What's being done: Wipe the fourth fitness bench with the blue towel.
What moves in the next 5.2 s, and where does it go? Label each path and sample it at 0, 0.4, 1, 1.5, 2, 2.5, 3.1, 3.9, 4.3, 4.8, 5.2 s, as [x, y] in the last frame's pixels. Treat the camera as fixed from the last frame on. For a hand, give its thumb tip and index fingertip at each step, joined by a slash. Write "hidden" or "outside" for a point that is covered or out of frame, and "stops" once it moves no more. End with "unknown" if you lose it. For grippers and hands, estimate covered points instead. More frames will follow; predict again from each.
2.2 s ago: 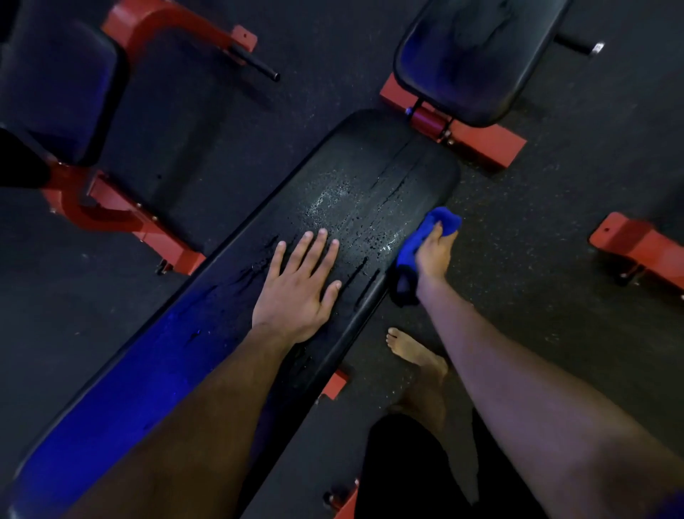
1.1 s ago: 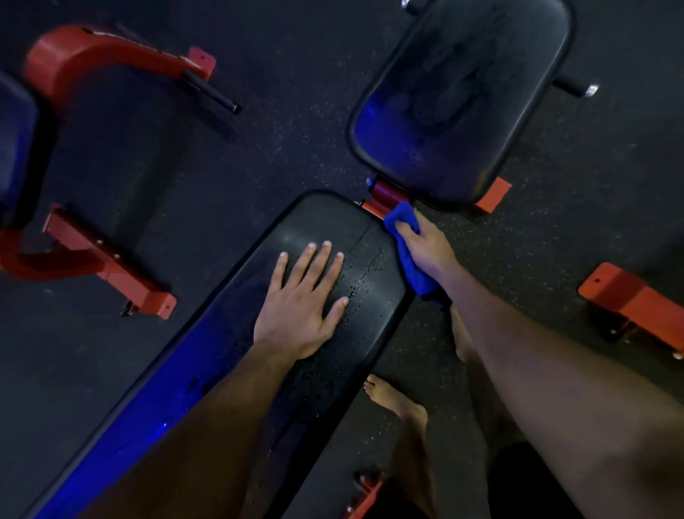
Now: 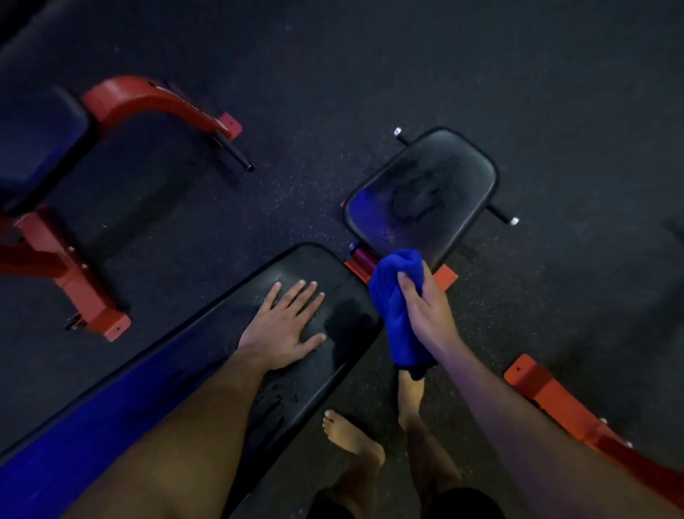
blue towel: [399, 308] [391, 427] outside outside outside outside outside outside outside outside outside
left hand: [323, 333]/[318, 294] [204, 434]/[192, 361] outside outside outside outside outside outside outside outside outside
right hand: [402, 278]/[395, 265] [369, 372]/[358, 357] outside outside outside outside outside outside outside outside outside

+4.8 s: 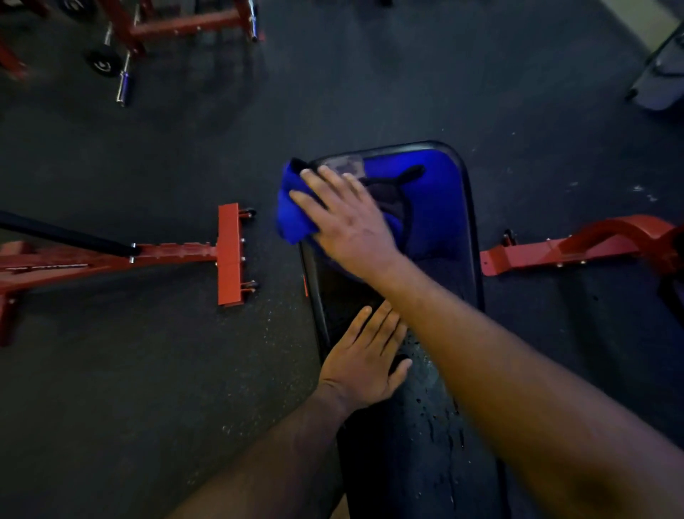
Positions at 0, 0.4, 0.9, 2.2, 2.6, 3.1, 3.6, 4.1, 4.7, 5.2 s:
blue towel: [337, 209] [426, 191] [428, 315] [345, 282] [382, 384] [367, 361] [361, 297] [372, 381] [440, 347] [444, 309]
left hand: [404, 357]/[397, 312] [405, 356]/[398, 308] [362, 430]/[377, 382] [368, 221]/[409, 220] [373, 222]/[411, 222] [371, 223]/[412, 223] [372, 224]/[409, 221] [374, 218]/[418, 215] [430, 217]/[464, 207] [429, 219]/[467, 207]
right hand: [336, 219]/[322, 185] [389, 203]/[388, 166] [435, 303]/[441, 266] [337, 267]/[382, 273] [385, 374]/[412, 394] [369, 351]/[404, 365] [357, 279]/[395, 289] [390, 384]/[420, 397] [442, 335]/[473, 343] [435, 277]/[478, 289]

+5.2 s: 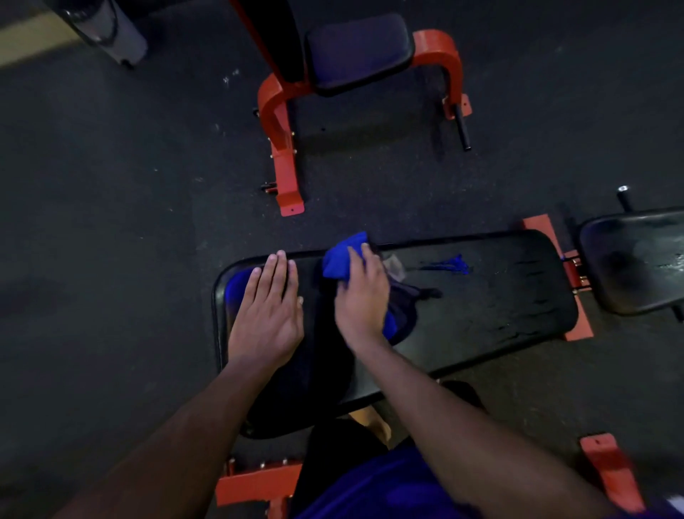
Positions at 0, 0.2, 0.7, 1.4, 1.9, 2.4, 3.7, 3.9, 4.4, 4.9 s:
blue towel: [369, 284] [362, 284] [397, 273] [466, 263] [475, 330] [514, 317] [507, 315] [528, 318] [479, 272] [528, 255]
left hand: [294, 297]/[282, 262] [294, 296]/[282, 262] [295, 295]/[283, 261] [297, 298]/[285, 264] [438, 320]/[424, 289] [441, 315]/[429, 281] [444, 318]/[430, 284] [444, 318]/[431, 283] [449, 268]/[436, 239] [448, 267]/[436, 237]
right hand: [341, 289]/[351, 255] [355, 291]/[358, 255] [386, 271]/[393, 245] [473, 264]/[472, 232] [477, 336]/[477, 296] [515, 321]/[514, 291] [489, 322]/[487, 292] [529, 327]/[526, 297] [475, 271]/[472, 244] [528, 253]/[530, 234]

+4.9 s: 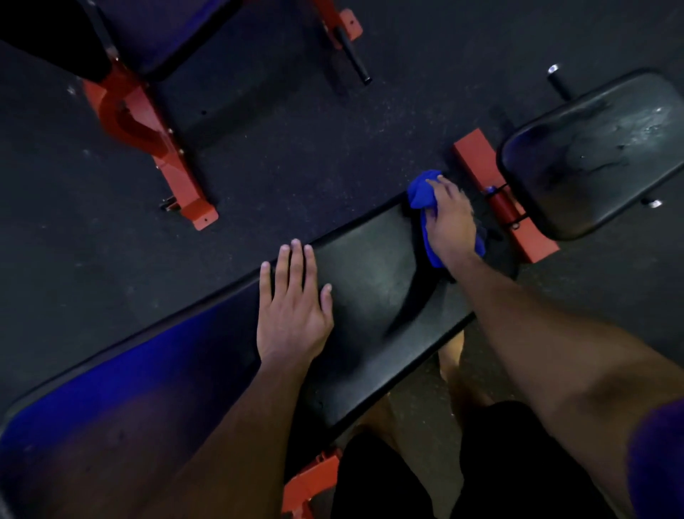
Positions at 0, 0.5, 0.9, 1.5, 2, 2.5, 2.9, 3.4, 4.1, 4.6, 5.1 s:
blue towel: [436, 217] [416, 234] [394, 242] [490, 266] [486, 282] [499, 267] [513, 252] [509, 262] [485, 198] [470, 184] [543, 240]
left hand: [323, 285]/[299, 249] [323, 285]/[300, 249] [322, 286]/[299, 250] [338, 284]/[310, 247] [442, 280]/[439, 238] [444, 279]/[438, 238] [443, 278]/[437, 238] [440, 279]/[434, 238] stops
right hand: [434, 216]/[432, 189] [411, 233]/[402, 203] [379, 252]/[370, 220] [497, 271]/[495, 235] [484, 282]/[495, 254] [478, 273]/[486, 244] [514, 243]/[520, 233] [510, 247]/[516, 235] [481, 187]/[485, 181] [451, 186]/[452, 168] [546, 217]/[548, 216]

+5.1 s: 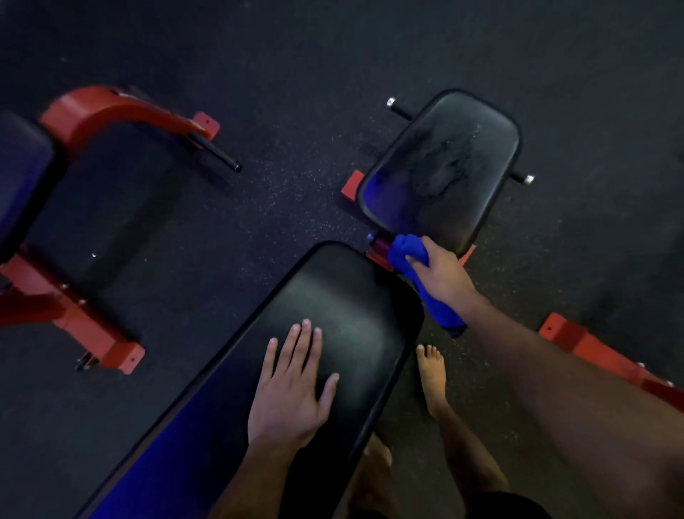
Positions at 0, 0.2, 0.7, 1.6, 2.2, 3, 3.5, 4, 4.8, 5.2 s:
blue towel: [423, 280] [477, 296] [513, 258] [521, 149] [472, 241] [508, 169] [516, 171] [458, 83] [471, 87] [514, 176]
left hand: [331, 376]/[312, 334] [331, 373]/[311, 334] [416, 222]/[409, 189] [450, 167]/[449, 132] [450, 165]/[449, 132] [449, 165]/[448, 132] [445, 172]/[450, 135] stops
right hand: [415, 258]/[418, 255] [477, 265]/[476, 259] [525, 225]/[534, 219] [523, 134]/[532, 116] [471, 234]/[495, 208] [496, 175]/[521, 162] [512, 161]/[523, 151] [444, 84]/[447, 85] [456, 84]/[458, 86] [511, 162]/[524, 146]

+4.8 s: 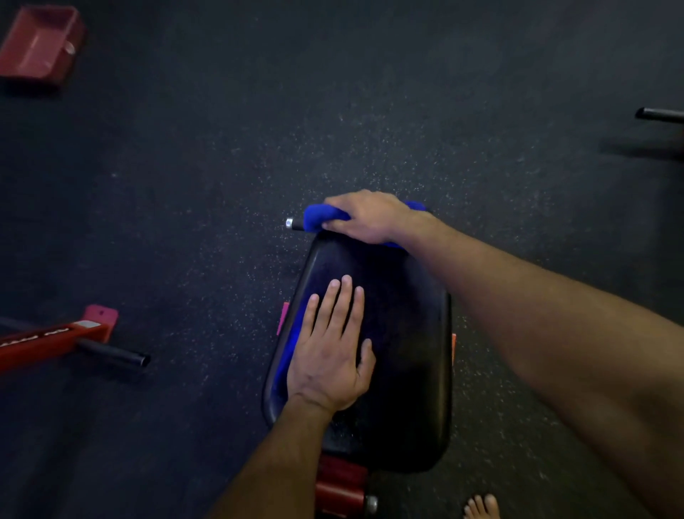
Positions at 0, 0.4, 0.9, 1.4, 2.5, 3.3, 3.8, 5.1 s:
blue towel: [351, 218] [460, 313] [494, 436] [413, 495] [298, 452] [321, 480] [470, 486] [326, 238]
left hand: [364, 339]/[353, 288] [365, 340]/[353, 290] [362, 341]/[352, 291] [360, 339]/[350, 289] [340, 334]/[351, 291] [338, 333]/[351, 289] [341, 335]/[354, 290] [361, 366]/[313, 351]
right hand: [329, 225]/[335, 220] [446, 299]/[451, 266] [508, 411]/[516, 392] [425, 476]/[444, 480] [293, 439]/[321, 453] [323, 474]/[363, 470] [471, 487]/[509, 457] [313, 248]/[296, 244]

